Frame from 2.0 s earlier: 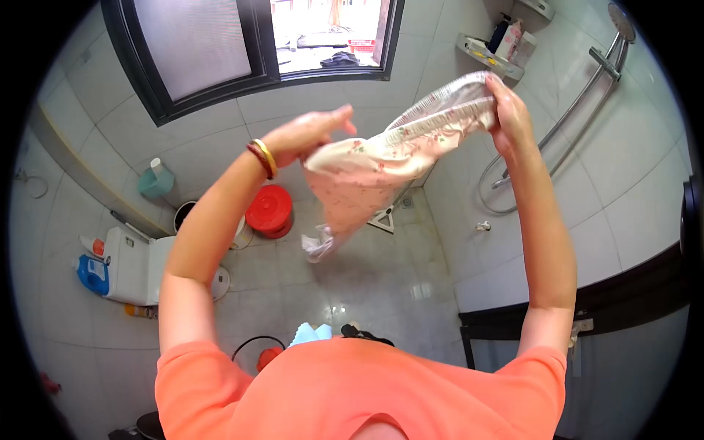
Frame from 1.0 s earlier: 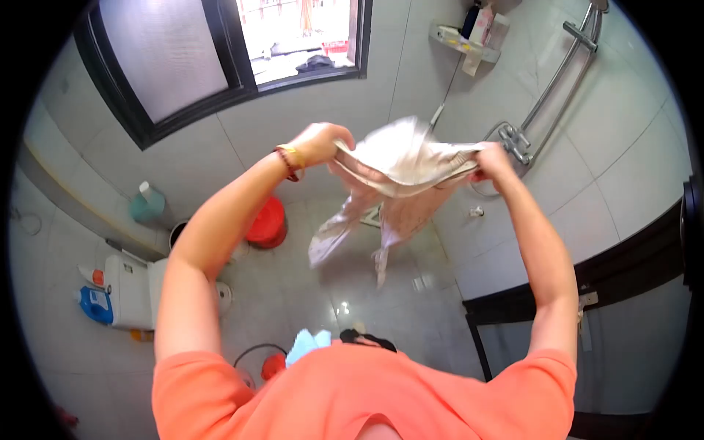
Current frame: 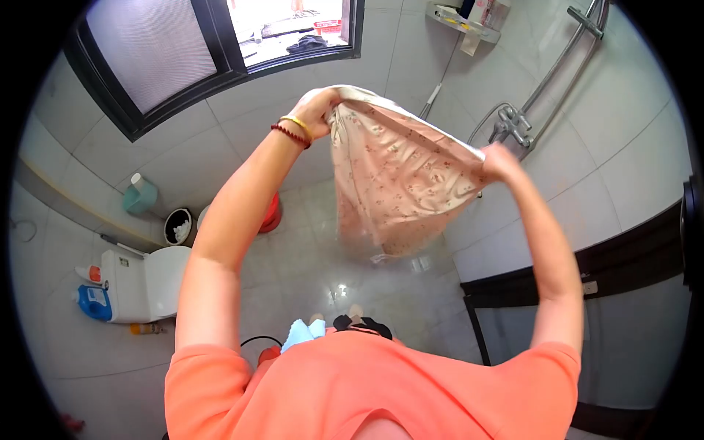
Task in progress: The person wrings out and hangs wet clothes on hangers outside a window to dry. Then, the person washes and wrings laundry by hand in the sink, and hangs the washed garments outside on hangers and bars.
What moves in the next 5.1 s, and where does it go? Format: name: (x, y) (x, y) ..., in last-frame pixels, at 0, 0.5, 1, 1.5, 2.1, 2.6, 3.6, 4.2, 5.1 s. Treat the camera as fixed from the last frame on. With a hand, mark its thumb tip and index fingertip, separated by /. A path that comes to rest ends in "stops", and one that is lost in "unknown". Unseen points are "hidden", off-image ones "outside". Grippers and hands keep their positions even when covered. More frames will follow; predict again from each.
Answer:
pale pink floral pants: (398, 176) (377, 157) (335, 149) (305, 93) (246, 69) (225, 66) (222, 73) (214, 99) (226, 127)
purple wire hanger: hidden hidden hidden hidden hidden hidden (285, 2) (246, 24) (208, 70)
left hand: (350, 101)/(362, 98) (308, 136)/(307, 130) (272, 163)/(283, 148) (273, 153)/(276, 152) (199, 80)/(203, 81) (185, 60)/(187, 64) (187, 65)/(185, 72) (188, 74)/(183, 87) (149, 136)/(152, 161)
right hand: (478, 166)/(479, 154) (453, 103)/(448, 99) (382, 91)/(373, 89) (314, 24)/(305, 26) (274, 62)/(265, 68) (278, 36)/(281, 39) (296, 13)/(292, 11) (277, 25)/(276, 30) (210, 74)/(217, 80)

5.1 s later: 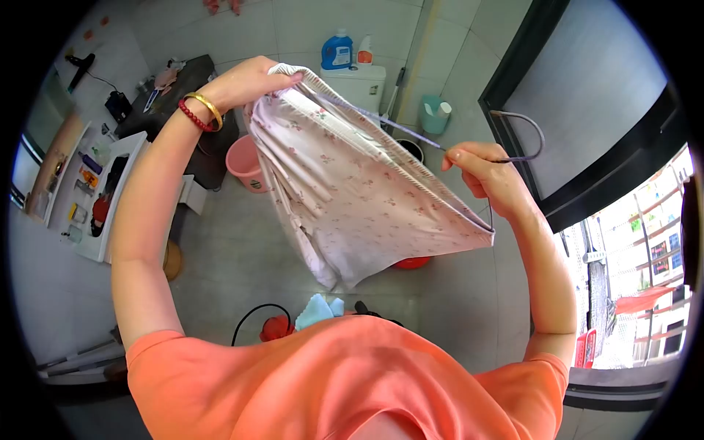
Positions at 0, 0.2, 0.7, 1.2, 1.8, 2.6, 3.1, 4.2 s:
pale pink floral pants: (357, 192) (359, 184) (410, 181) (414, 178) (418, 173) (436, 163) (448, 168) (611, 289)
purple wire hanger: (462, 152) (465, 151) (522, 80) (481, 76) (482, 95) (458, 59) (476, 52) hidden
left hand: (304, 75)/(292, 91) (340, 71)/(328, 80) (389, 47)/(397, 26) (361, 20)/(340, 33) (380, 28)/(355, 40) (348, 23)/(337, 37) (371, 13)/(361, 29) (441, 154)/(451, 147)
right hand: (451, 156)/(445, 173) (433, 148)/(433, 166) (503, 54)/(498, 74) (554, 168)/(559, 166) (543, 174)/(555, 192) (556, 175)/(549, 170) (578, 182)/(580, 169) unknown

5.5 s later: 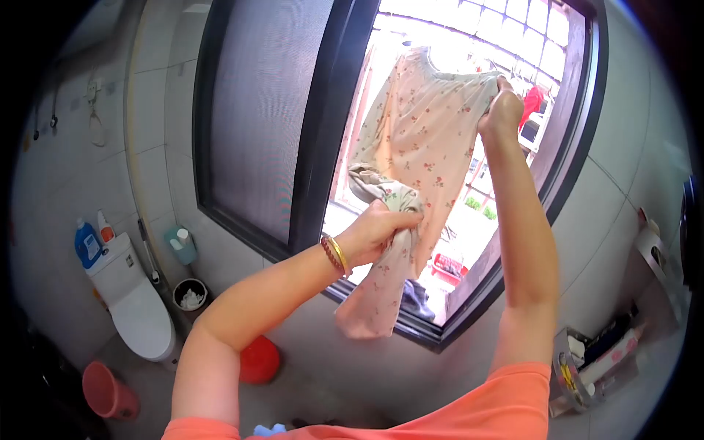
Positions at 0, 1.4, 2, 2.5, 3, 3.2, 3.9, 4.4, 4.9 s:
pale pink floral pants: (418, 159) (380, 135) (421, 134) (433, 142) (413, 121) (411, 121) (395, 143) (386, 157) (400, 149)
purple wire hanger: (460, 60) (386, 42) (467, 66) (464, 83) (434, 43) (438, 40) hidden hidden hidden
left hand: (419, 218)/(420, 209) (395, 152)/(395, 152) (406, 160)/(405, 159) (421, 165)/(420, 161) (406, 151)/(405, 150) (411, 143)/(411, 143) unknown
right hand: (498, 75)/(490, 74) (391, 52)/(386, 58) (483, 78)/(478, 80) (477, 97)/(474, 101) (454, 54)/(449, 58) (449, 48)/(444, 52) unknown

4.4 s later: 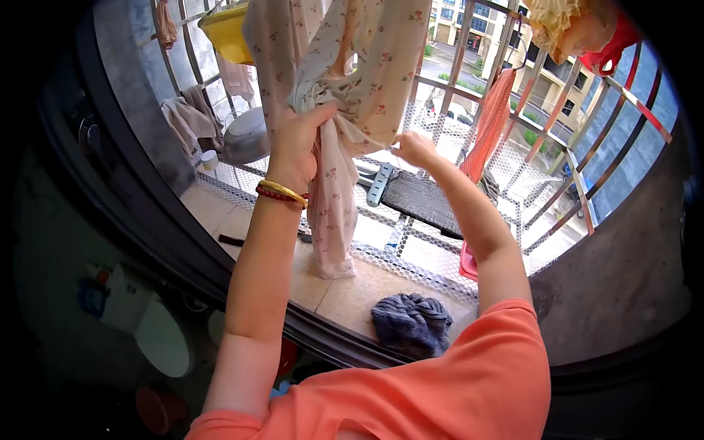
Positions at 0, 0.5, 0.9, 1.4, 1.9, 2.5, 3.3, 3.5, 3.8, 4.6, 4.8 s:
pale pink floral pants: (352, 99) (371, 83) (351, 97) (371, 67) (328, 87) (327, 83) (345, 24) (340, 30) (349, 29) (356, 18) (354, 18)
pink wire hanger: hidden hidden (414, 137) (388, 265) stops
yellow-orange underwear: (563, 24) (563, 24) (563, 24) (563, 24) (563, 24) (563, 24) (563, 24) (563, 24) hidden outside outside
left hand: (334, 102)/(328, 95) (375, 51)/(372, 42) (319, 67)/(316, 59) (393, 117)/(362, 94) (283, 103)/(285, 103) (347, 167)/(323, 145) (303, 175)/(300, 172) (311, 178)/(290, 169) (314, 191)/(289, 175) (320, 200)/(325, 196) (321, 199)/(328, 196)
right hand: (393, 152)/(393, 148) (381, 177)/(379, 173) (457, 128)/(454, 122) (412, 195)/(409, 197) (344, 201)/(342, 178) (345, 111)/(342, 101) (403, 110)/(403, 108) (413, 89)/(412, 88) outside outside (588, 7)/(594, 14)

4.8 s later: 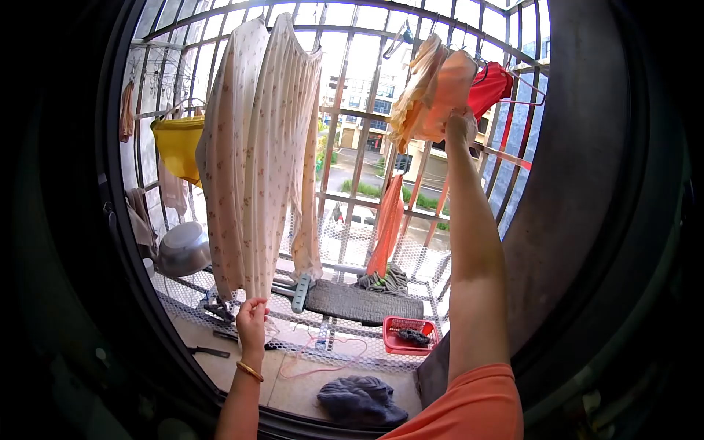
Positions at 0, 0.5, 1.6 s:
yellow-orange underwear: (416, 93) (423, 91) (429, 100)
peach underwear: (449, 93) (468, 94) (468, 94)
right hand: (455, 104)/(462, 107) (447, 109)/(443, 111) (431, 142)/(435, 140)

